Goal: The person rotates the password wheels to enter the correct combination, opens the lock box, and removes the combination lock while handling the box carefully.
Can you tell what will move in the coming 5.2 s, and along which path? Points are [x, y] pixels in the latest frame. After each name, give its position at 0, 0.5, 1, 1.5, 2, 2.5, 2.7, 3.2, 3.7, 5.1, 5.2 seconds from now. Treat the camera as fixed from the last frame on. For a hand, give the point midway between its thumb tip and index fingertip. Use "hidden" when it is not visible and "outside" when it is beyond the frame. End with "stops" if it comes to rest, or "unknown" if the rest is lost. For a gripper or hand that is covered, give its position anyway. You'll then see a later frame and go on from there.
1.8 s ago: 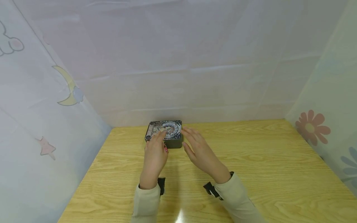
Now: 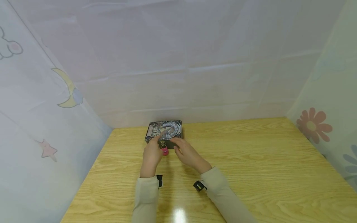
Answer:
left hand: [163, 142] [162, 146] [164, 149] [166, 151] [166, 153] [165, 152] stops
right hand: [175, 144] [174, 147] [173, 151] [171, 151] [171, 150] [170, 150] [169, 150] [170, 150] [169, 151] stops

